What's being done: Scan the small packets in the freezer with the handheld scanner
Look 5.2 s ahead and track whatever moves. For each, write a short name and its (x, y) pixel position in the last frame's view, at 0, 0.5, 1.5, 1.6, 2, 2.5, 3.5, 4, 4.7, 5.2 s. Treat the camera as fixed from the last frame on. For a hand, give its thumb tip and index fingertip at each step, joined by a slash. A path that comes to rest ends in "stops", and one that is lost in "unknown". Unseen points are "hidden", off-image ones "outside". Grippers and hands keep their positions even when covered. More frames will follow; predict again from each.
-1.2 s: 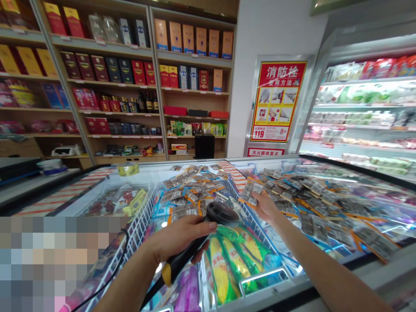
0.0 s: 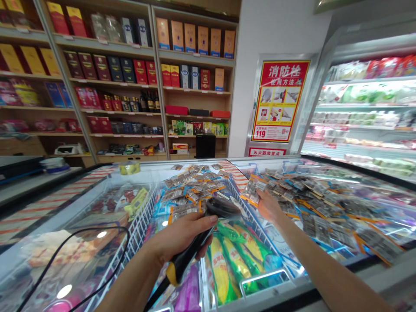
black and yellow handheld barcode scanner: (198, 235) (200, 234) (176, 215) (170, 215) (156, 214) (160, 216) (193, 233) (197, 235) (197, 233) (194, 230)
small orange-edged snack packet: hidden hidden (205, 210) (205, 210) (205, 210) (226, 210) (243, 193) (243, 191) stops
left hand: (218, 216)/(211, 238) (219, 215)/(213, 238) (193, 195)/(188, 214) (189, 193)/(183, 212) (178, 192)/(170, 209) (183, 195)/(174, 213) (214, 216)/(207, 237) (217, 217)/(209, 236) (213, 211)/(209, 234) (210, 208)/(207, 227)

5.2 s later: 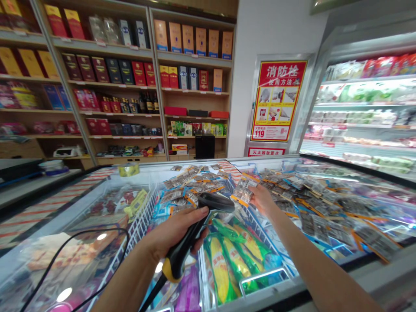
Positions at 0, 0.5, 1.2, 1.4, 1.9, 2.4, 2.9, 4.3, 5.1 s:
black and yellow handheld barcode scanner: (193, 231) (192, 230) (189, 230) (188, 228) (171, 219) (171, 218) (161, 215) (166, 221) (175, 223)
small orange-edged snack packet: (244, 190) (244, 190) (244, 190) (245, 190) (270, 184) hidden hidden hidden hidden
left hand: (209, 208)/(207, 227) (210, 208)/(204, 225) (207, 210)/(201, 231) (205, 209)/(199, 231) (189, 197)/(185, 218) (186, 198)/(182, 219) (179, 194)/(176, 216) (188, 199)/(180, 218) (195, 203)/(188, 221)
right hand: (246, 187)/(247, 183) (247, 187)/(247, 183) (246, 187)/(246, 184) (247, 186)/(247, 183) (276, 174)/(278, 170) (313, 172)/(312, 167) (280, 182)/(278, 177) (226, 216)/(223, 205) (230, 212)/(227, 198)

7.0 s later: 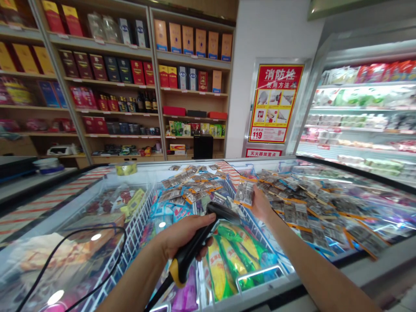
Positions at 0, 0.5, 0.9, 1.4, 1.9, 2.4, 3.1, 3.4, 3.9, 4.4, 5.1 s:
black and yellow handheld barcode scanner: (200, 236) (198, 231) (197, 229) (196, 229) (196, 229) (202, 236) (202, 235) (201, 233) (191, 225) (167, 212) (162, 209)
left hand: (218, 215)/(215, 234) (213, 209)/(212, 228) (211, 206)/(211, 223) (211, 205)/(211, 223) (212, 206)/(209, 230) (224, 217)/(215, 236) (221, 215)/(214, 235) (220, 212)/(213, 235) (209, 203)/(205, 223) (185, 191)/(180, 208) (176, 188)/(173, 209)

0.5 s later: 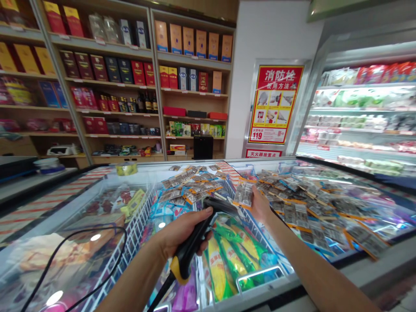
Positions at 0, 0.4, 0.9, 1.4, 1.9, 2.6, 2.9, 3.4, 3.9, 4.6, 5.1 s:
black and yellow handheld barcode scanner: (198, 231) (197, 229) (197, 229) (197, 230) (203, 236) (202, 235) (202, 233) (192, 225) (168, 212) (162, 209) (178, 222)
small orange-edged snack packet: hidden hidden hidden hidden hidden hidden hidden hidden hidden (200, 193) (245, 188)
left hand: (214, 209)/(213, 228) (212, 206)/(212, 223) (212, 205)/(211, 223) (213, 206)/(210, 230) (225, 217)/(216, 236) (222, 216)/(214, 235) (220, 212)/(214, 235) (210, 203)/(205, 223) (185, 191)/(181, 208) (177, 189)/(174, 209) (197, 201)/(192, 218)

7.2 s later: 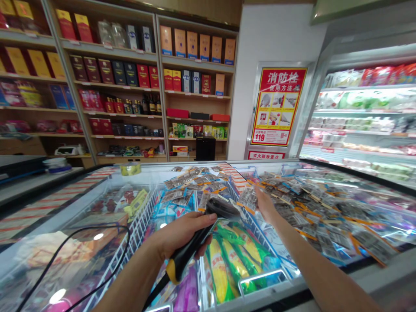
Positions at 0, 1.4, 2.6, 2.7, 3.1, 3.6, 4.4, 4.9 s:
black and yellow handheld barcode scanner: (199, 233) (187, 218) (170, 212) (173, 213) (197, 229) (200, 230) (204, 232) (195, 222)
small orange-edged snack packet: hidden hidden hidden hidden (240, 194) (240, 194) (240, 194) (265, 186)
left hand: (217, 213)/(213, 234) (203, 199)/(198, 216) (186, 193)/(182, 207) (189, 194)/(185, 209) (213, 210)/(208, 229) (217, 211)/(212, 233) (221, 211)/(218, 229) (211, 202)/(205, 220)

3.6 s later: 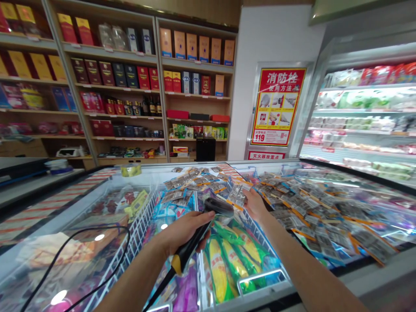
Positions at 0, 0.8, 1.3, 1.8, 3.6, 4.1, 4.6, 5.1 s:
black and yellow handheld barcode scanner: (198, 231) (203, 232) (194, 222) (182, 217) (182, 224) (196, 231) stops
small orange-edged snack packet: (239, 194) (239, 195) (263, 186) (294, 199) stops
small orange-edged snack packet: hidden hidden hidden hidden (234, 207) (247, 190) stops
left hand: (215, 211)/(210, 233) (219, 211)/(216, 229) (209, 202)/(204, 221) (197, 197)/(193, 212) (201, 202)/(193, 217) (212, 211)/(208, 233) (215, 214)/(210, 237) (214, 212)/(210, 236)
right hand: (241, 189)/(242, 187) (243, 189)/(243, 187) (265, 182)/(266, 180) (297, 189)/(298, 185) (230, 205)/(230, 199) (246, 188)/(245, 185) (243, 190)/(243, 187) (249, 187)/(247, 185)

